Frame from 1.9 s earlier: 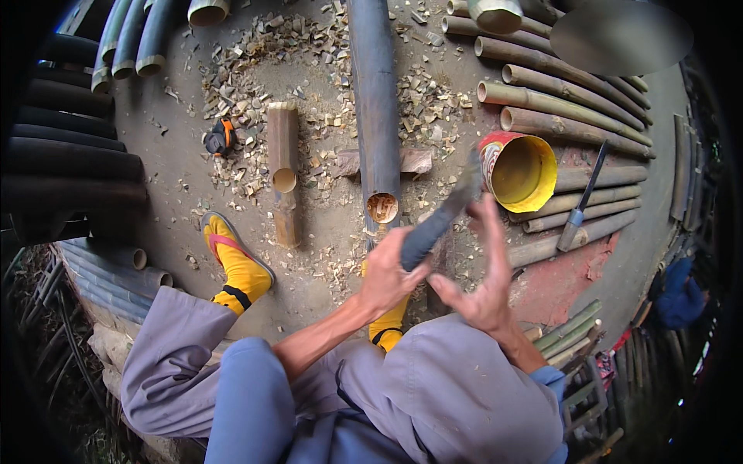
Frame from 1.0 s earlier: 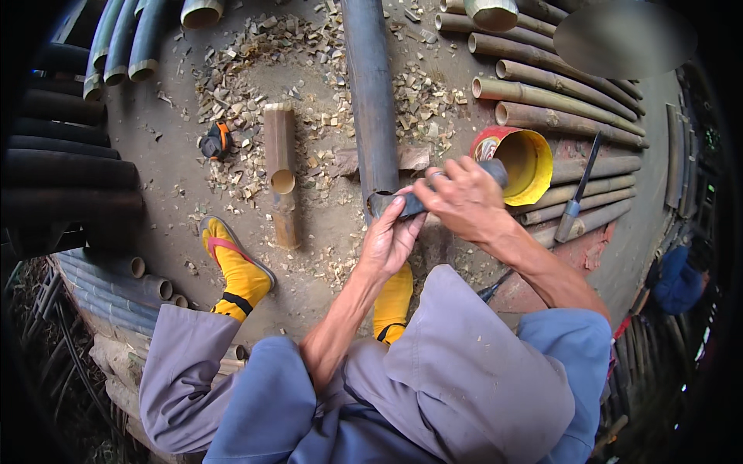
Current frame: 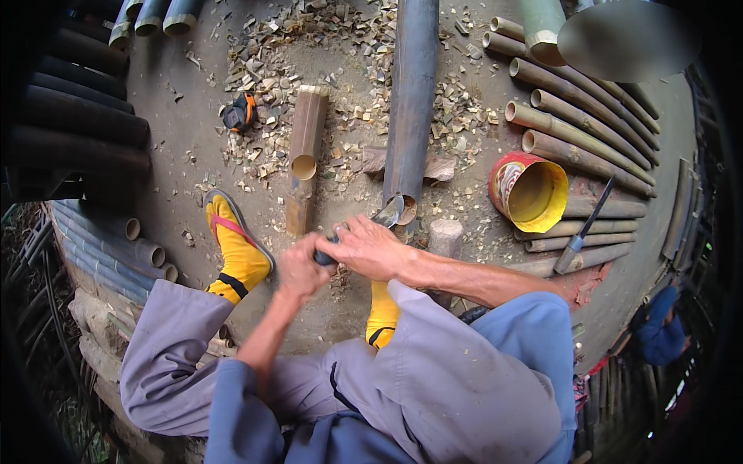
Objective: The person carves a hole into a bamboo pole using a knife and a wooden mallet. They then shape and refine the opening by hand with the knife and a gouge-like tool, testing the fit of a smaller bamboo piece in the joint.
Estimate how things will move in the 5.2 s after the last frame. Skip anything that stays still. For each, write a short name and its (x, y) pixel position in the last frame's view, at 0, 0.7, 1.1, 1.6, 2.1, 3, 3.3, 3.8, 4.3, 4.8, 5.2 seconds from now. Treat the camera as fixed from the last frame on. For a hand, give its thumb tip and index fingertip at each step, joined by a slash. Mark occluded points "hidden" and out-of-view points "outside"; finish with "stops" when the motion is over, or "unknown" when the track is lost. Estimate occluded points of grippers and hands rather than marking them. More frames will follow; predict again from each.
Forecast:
short curved carving knife with dark handle: (362, 232) (414, 217) (515, 303) (528, 311) stops
short tan bamboo piece with side hole: (305, 160) (305, 160) (305, 160) (326, 175) (430, 220) (379, 303) (389, 312) (387, 379) (527, 347) (526, 357) (510, 407)
long dark bamboo pole: (407, 139) (407, 139) (407, 139) (407, 139) (407, 139) (407, 139) (407, 139) (407, 139) (407, 139) (407, 139) (406, 183)
left hand: (332, 260)/(325, 244) (362, 212)/(366, 194) (418, 256)/(421, 220) (348, 203)/(315, 169) (476, 203)/(446, 136) (454, 278)/(446, 231) (449, 273)/(454, 236) (452, 296)/(452, 256) (511, 334)/(512, 289) (389, 176)/(389, 138) (375, 155)/(386, 139)
right hand: (345, 252)/(325, 240) (432, 252)/(475, 216) (521, 293)/(531, 289) (502, 270)/(520, 258) (393, 244)/(410, 204) (455, 337)/(480, 256) (467, 314)/(452, 278) (434, 316)/(426, 319) (575, 435)/(616, 313) (492, 333)/(505, 346) (403, 313)/(434, 310)

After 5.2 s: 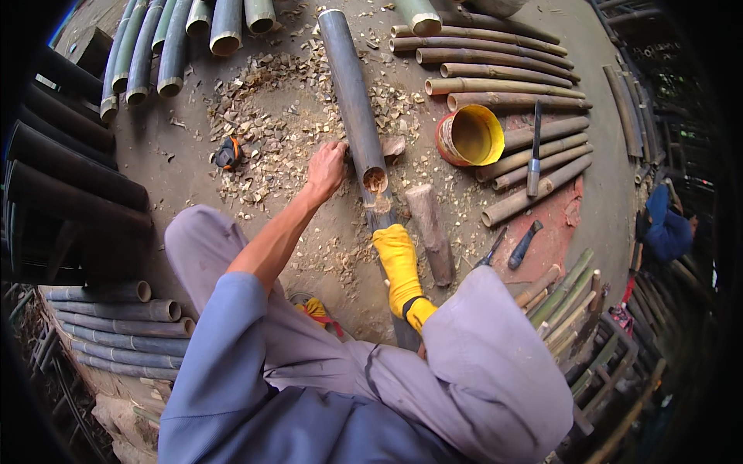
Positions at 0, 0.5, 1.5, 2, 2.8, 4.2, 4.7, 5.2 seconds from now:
short tan bamboo piece with side hole: (537, 287) (537, 287) (537, 287) (537, 287) (537, 287) (519, 245) (440, 200) (349, 183)
long dark bamboo pole: (369, 162) (375, 154) (372, 162) (365, 158) (365, 143) (360, 126) stops
left hand: (340, 161)/(344, 145) (342, 161)/(350, 147) (341, 165)/(349, 143) (332, 161)/(342, 139) (334, 158)/(346, 141) (368, 188)/(370, 161) (372, 147)/(389, 141) (367, 170)/(317, 146)
right hand: (417, 299)/(444, 287) (392, 323)/(414, 301) (381, 321)/(409, 297) (378, 314)/(405, 287) (377, 324)/(396, 314) (488, 278)/(499, 269) (435, 245)/(417, 227) (521, 175)/(539, 160)

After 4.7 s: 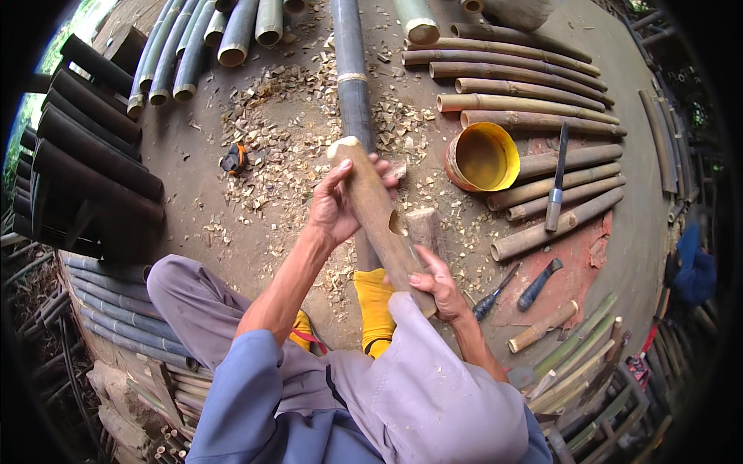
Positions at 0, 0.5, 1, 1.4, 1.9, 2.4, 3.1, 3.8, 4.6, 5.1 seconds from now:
short tan bamboo piece with side hole: (381, 223) (285, 197) (326, 204) (328, 204) (332, 204) (331, 213) (191, 217) stops
long straight-bladed knife: (558, 180) (553, 174) (558, 175) (570, 184) (433, 179) (432, 211) (356, 170) (314, 181) stops
wooden club mallet: (424, 230) (424, 230) (424, 230) (424, 230) (424, 230) (424, 230) (415, 235) (427, 194) (409, 165) (381, 78)
left hand: (349, 162)/(377, 157) (308, 185)/(257, 158) (364, 199)/(308, 173) (368, 202)/(314, 176) (378, 203)/(321, 177) (370, 214)/(312, 185) (398, 249)/(382, 217) (290, 194)/(273, 198) (293, 188)/(274, 190) (291, 189)/(270, 193)
right hand: (414, 275)/(403, 253) (537, 204)/(558, 188) (545, 207)/(563, 197) (539, 209)/(553, 201) (481, 208)/(480, 188) (471, 216)/(470, 205) (401, 262)/(428, 201) (413, 233)/(448, 171) (413, 205)/(429, 132) (373, 124)/(378, 36)

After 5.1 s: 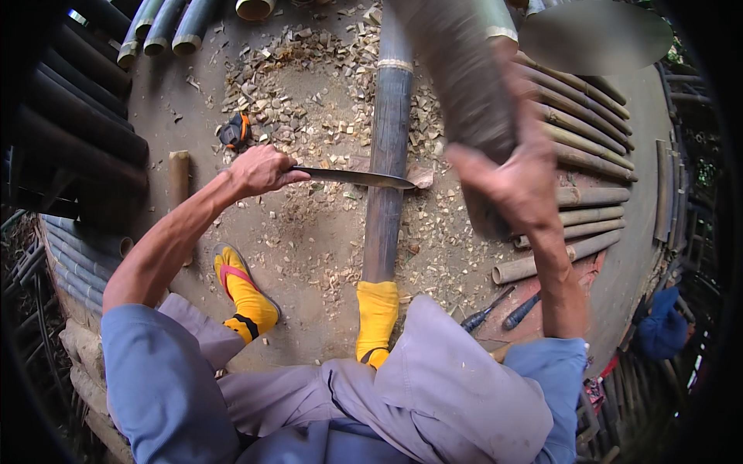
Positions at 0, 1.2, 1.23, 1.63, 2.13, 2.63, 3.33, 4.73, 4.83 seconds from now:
long straight-bladed knife: (331, 175) (331, 192) (333, 198) (322, 221) (318, 218) (327, 212) (328, 209) (317, 179) (318, 179)
wooden club mallet: (470, 99) (464, 232) (460, 234) (432, 246) (415, 267) (384, 318) (384, 246) (468, 215) (474, 186)
left hand: (305, 178)/(278, 176) (279, 180)/(276, 175) (277, 190)/(275, 182) (268, 216)/(271, 207) (268, 212)/(272, 201) (271, 205)/(275, 196) (276, 199)/(278, 192) (267, 188)/(261, 174) (267, 187)/(261, 175)
right hand: (447, 154)/(491, 52) (437, 263)/(476, 227) (434, 269)/(473, 232) (419, 283)/(454, 246) (438, 293)/(448, 256) (412, 303)/(394, 280) (410, 282)/(400, 239) (451, 261)/(500, 199) (447, 244)/(499, 181)

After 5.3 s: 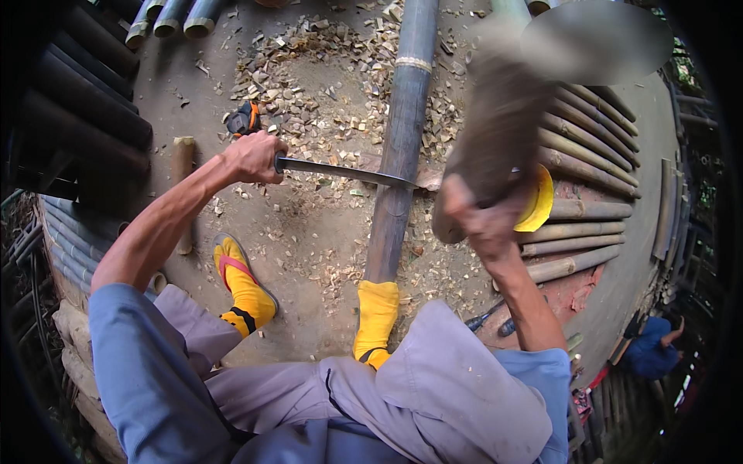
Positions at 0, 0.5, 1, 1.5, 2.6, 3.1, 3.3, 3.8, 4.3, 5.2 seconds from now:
long straight-bladed knife: (329, 169) (320, 172) (325, 187) (301, 141) (326, 212) (329, 206) (328, 207) (328, 201) (315, 197) (326, 178)
wooden club mallet: (493, 139) (403, 184) (487, 214) (472, 244) (438, 244) (399, 257) (388, 303) (364, 304) (396, 228) (446, 222)
left hand: (276, 176)/(271, 165) (275, 182)/(273, 169) (274, 187)/(272, 181) (264, 188)/(259, 181) (269, 202)/(273, 192) (269, 190)/(274, 181) (270, 189)/(277, 181) (271, 187)/(279, 179) (269, 190)/(276, 179) (276, 184)/(276, 172)
right hand: (454, 194)/(506, 130) (427, 213)/(433, 147) (470, 247)/(516, 193) (451, 275)/(496, 229) (430, 280)/(463, 233) (425, 287)/(406, 259) (416, 290)/(393, 275) (404, 304)/(382, 286) (420, 263)/(417, 218) (451, 257)/(477, 194)

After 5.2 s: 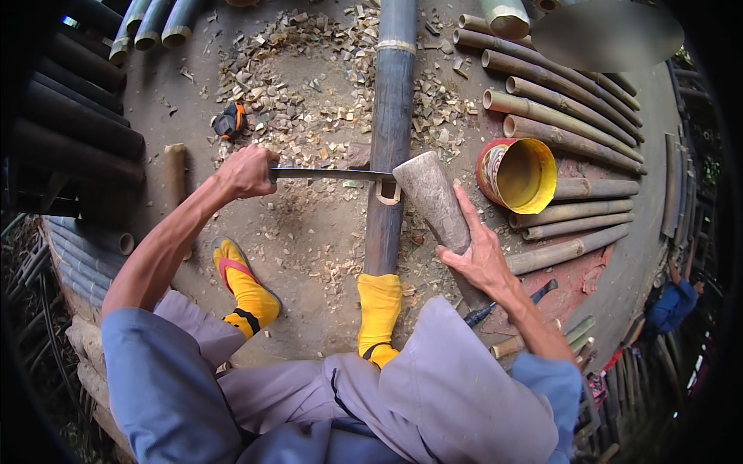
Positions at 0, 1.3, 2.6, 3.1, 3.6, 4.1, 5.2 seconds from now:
short curved carving knife with dark handle: (542, 291) (542, 291) (542, 291) (542, 291) (542, 291) (536, 289) (418, 226)
long straight-bladed knife: (319, 174) (314, 192) (577, 200) stops
wooden club mallet: (439, 211) (398, 228) (440, 259) stops
left hand: (266, 185)/(266, 173) (267, 193)/(273, 182) (381, 215)/(367, 194) (391, 211)/(376, 196) (391, 174)/(396, 156) (375, 217)/(362, 194) (420, 209)/(438, 216)
right hand: (449, 247)/(472, 178) (405, 269)/(424, 222) (505, 278)/(517, 269) (373, 352)/(380, 341) (515, 307)/(529, 308) (534, 283)/(545, 277) (448, 250)/(427, 215)

